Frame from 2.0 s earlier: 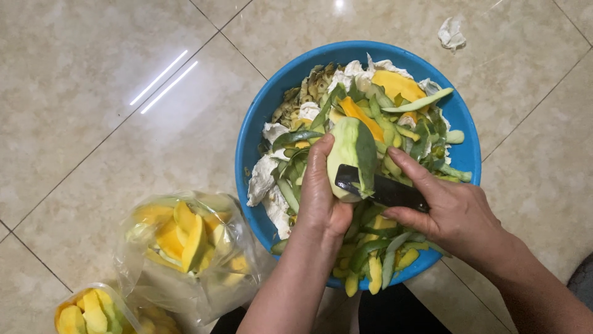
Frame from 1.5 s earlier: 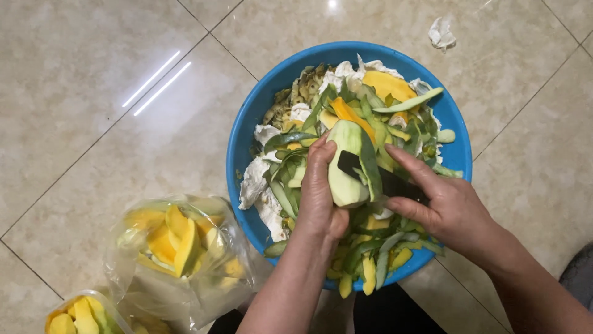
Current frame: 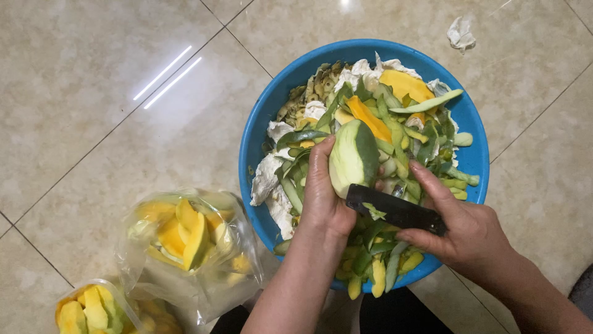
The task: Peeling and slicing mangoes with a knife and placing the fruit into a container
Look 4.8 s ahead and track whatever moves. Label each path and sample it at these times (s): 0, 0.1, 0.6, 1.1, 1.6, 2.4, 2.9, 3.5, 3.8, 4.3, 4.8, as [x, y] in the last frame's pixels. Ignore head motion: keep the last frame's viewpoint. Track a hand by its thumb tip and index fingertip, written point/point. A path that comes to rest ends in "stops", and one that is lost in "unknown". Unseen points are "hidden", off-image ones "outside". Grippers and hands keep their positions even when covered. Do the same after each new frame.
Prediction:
green mango: [354, 158] [358, 161] [375, 179] [370, 179] [408, 235] [354, 162] [355, 166] [372, 184] [374, 186] [357, 176] [342, 161]
dark-bladed knife: [395, 210] [394, 199] [392, 162] [402, 172] [396, 151] [401, 227] [393, 204] [397, 175] [390, 164] [428, 173] [382, 219]
left hand: [329, 138]/[355, 136] [336, 142]/[355, 138] [364, 158]/[366, 141] [363, 167]/[363, 142] [394, 217]/[421, 190] [333, 141]/[355, 137] [333, 147]/[353, 142] [367, 167]/[369, 149] [362, 174]/[369, 150] [336, 155]/[356, 129] [316, 142]/[339, 137]
right hand: [399, 239]/[414, 164] [399, 229]/[414, 158] [402, 191]/[398, 139] [406, 191]/[397, 144] [409, 151]/[377, 149] [408, 260]/[411, 180] [400, 236]/[410, 164] [403, 199]/[397, 149] [395, 189]/[390, 143] [440, 164]/[390, 153] [389, 250]/[392, 182]

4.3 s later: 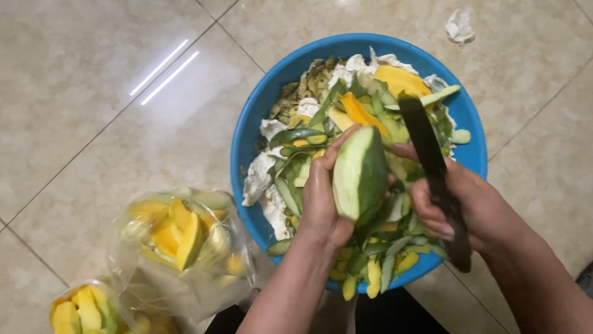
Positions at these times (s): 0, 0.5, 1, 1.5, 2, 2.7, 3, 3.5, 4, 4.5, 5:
green mango: [359, 174] [345, 158] [354, 164] [360, 176] [360, 178] [362, 171] [351, 165] [344, 152] [342, 158] [339, 158] [347, 167]
dark-bladed knife: [434, 172] [385, 218] [382, 208] [374, 174] [367, 163] [404, 176] [390, 182] [397, 210] [384, 213] [387, 208] [380, 187]
left hand: [338, 153]/[359, 126] [318, 139]/[341, 134] [325, 148]/[342, 135] [335, 155]/[347, 137] [342, 165]/[347, 141] [339, 158]/[350, 136] [330, 154]/[339, 131] [317, 138]/[341, 126] [313, 140]/[344, 135] [315, 142]/[338, 134] [331, 154]/[336, 140]
right hand: [446, 163]/[394, 151] [392, 249]/[395, 180] [393, 241]/[388, 172] [383, 208]/[379, 148] [376, 189]/[370, 138] [411, 194]/[393, 150] [396, 213]/[401, 152] [403, 236]/[397, 166] [393, 236]/[396, 173] [397, 239]/[394, 172] [382, 210]/[381, 153]

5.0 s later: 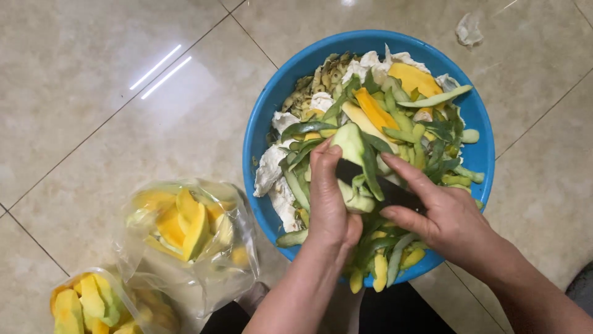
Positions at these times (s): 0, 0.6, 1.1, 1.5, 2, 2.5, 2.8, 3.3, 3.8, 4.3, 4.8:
green mango: [353, 167] [361, 178] [387, 201] [345, 159] [339, 157] [338, 159] [338, 163] [351, 177] [352, 176] [380, 195] [346, 165]
dark-bladed knife: [385, 188] [371, 153] [411, 155] [395, 222] [382, 213] [385, 214] [378, 202] [377, 172] [378, 166] [402, 147] [386, 195]
left hand: [338, 154]/[342, 139] [342, 165]/[344, 142] [371, 189]/[393, 153] [323, 148]/[344, 130] [310, 144]/[338, 136] [318, 149]/[323, 133] [320, 154]/[322, 132] [330, 166]/[336, 141] [327, 165]/[339, 138] [356, 171]/[376, 145] [328, 160]/[330, 127]
right hand: [386, 212]/[386, 154] [377, 178]/[373, 132] [423, 118]/[372, 138] [401, 250]/[386, 178] [390, 241]/[394, 178] [393, 240]/[391, 178] [382, 230]/[388, 170] [383, 198]/[373, 153] [385, 189]/[372, 149] [412, 127]/[373, 120] [409, 191]/[359, 157]

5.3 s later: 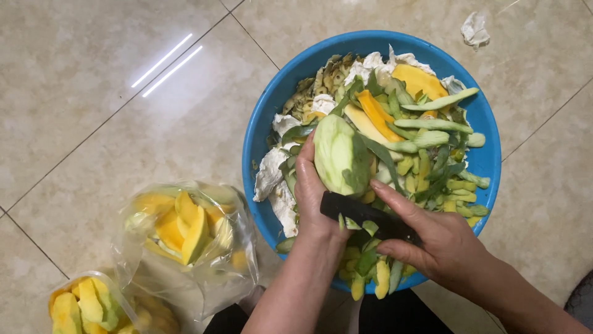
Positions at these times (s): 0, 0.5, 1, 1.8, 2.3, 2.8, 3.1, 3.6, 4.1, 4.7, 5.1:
green mango: [341, 156] [343, 160] [362, 173] [376, 192] [349, 159] [347, 158] [345, 159] [353, 165] [357, 178] [361, 185] [366, 192]
dark-bladed knife: [371, 219] [371, 206] [374, 173] [401, 150] [403, 212] [391, 214] [394, 209] [397, 193] [406, 181] [438, 179] [417, 159]
left hand: [308, 147]/[320, 128] [320, 151]/[323, 132] [336, 168]/[337, 137] [357, 170]/[371, 144] [325, 144]/[342, 127] [327, 146]/[335, 127] [323, 146]/[335, 124] [335, 155]/[341, 125] [338, 163]/[357, 130] [342, 168]/[379, 141] [348, 169]/[385, 149]
right hand: [382, 254]/[379, 186] [381, 235]/[383, 177] [378, 203]/[377, 149] [407, 151]/[387, 124] [407, 242]/[404, 173] [397, 241]/[407, 174] [400, 242]/[404, 173] [403, 221]/[406, 162] [409, 208]/[408, 154] [435, 179]/[415, 140] [420, 187]/[421, 137]

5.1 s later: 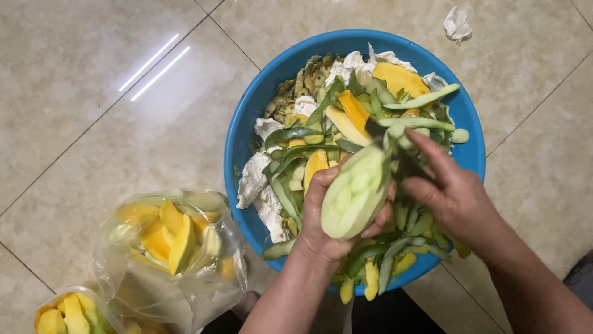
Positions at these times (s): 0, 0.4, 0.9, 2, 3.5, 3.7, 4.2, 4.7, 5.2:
green mango: [356, 192] [342, 173] [342, 175] [385, 252] [241, 169] [216, 175] [199, 184] [199, 190] [196, 195]
dark-bladed knife: [405, 158] [396, 206] [395, 208] [421, 170] [264, 195] [225, 217] [197, 213] [206, 217] [209, 215]
left hand: [337, 170]/[373, 149] [324, 164]/[336, 138] [327, 164]/[338, 141] [391, 253]/[420, 182] [207, 153]/[220, 140] [176, 164]/[207, 151] [170, 174]/[193, 169] [174, 179]/[191, 175] [156, 185]/[181, 169]
right hand: [409, 185]/[409, 135] [401, 239]/[403, 171] [400, 238]/[405, 167] [433, 205]/[456, 131] [261, 210]/[250, 174] [231, 239]/[220, 174] [207, 242]/[198, 181] [219, 243]/[202, 184] [217, 237]/[196, 184]

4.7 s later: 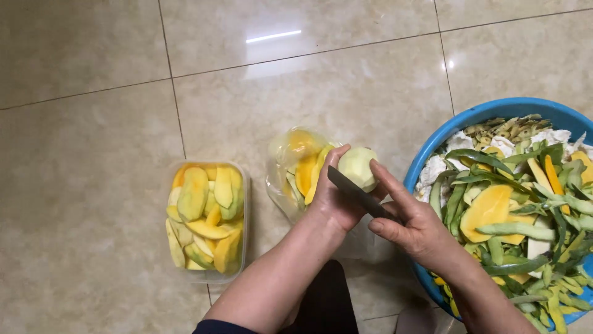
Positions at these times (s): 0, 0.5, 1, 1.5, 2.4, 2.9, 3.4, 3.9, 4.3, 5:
green mango: [358, 169] [355, 172] [362, 177] [366, 179] [368, 183] [376, 186] [357, 227] [321, 243] [313, 253] [300, 164]
dark-bladed knife: [364, 198] [369, 199] [374, 202] [378, 200] [378, 191] [387, 189] [375, 187] [379, 172] [378, 169] [332, 229]
pale green mango slice: hidden hidden hidden hidden [378, 178] [391, 183] [373, 224] [362, 195] [319, 205] hidden
left hand: [343, 146]/[360, 152] [336, 144]/[350, 141] [343, 149]/[360, 140] [344, 148]/[365, 139] [346, 153]/[367, 135] [363, 157]/[369, 131] [359, 209]/[373, 188] [321, 236]/[341, 213] [309, 244]/[336, 228] [277, 151]/[299, 130]
right hand: [370, 228]/[372, 168] [369, 222]/[371, 166] [374, 219]/[385, 158] [374, 217]/[387, 153] [378, 214]/[385, 160] [397, 209]/[397, 156] [377, 228]/[375, 171] [378, 200]/[376, 160] [366, 193]/[376, 146] [336, 254]/[345, 198]

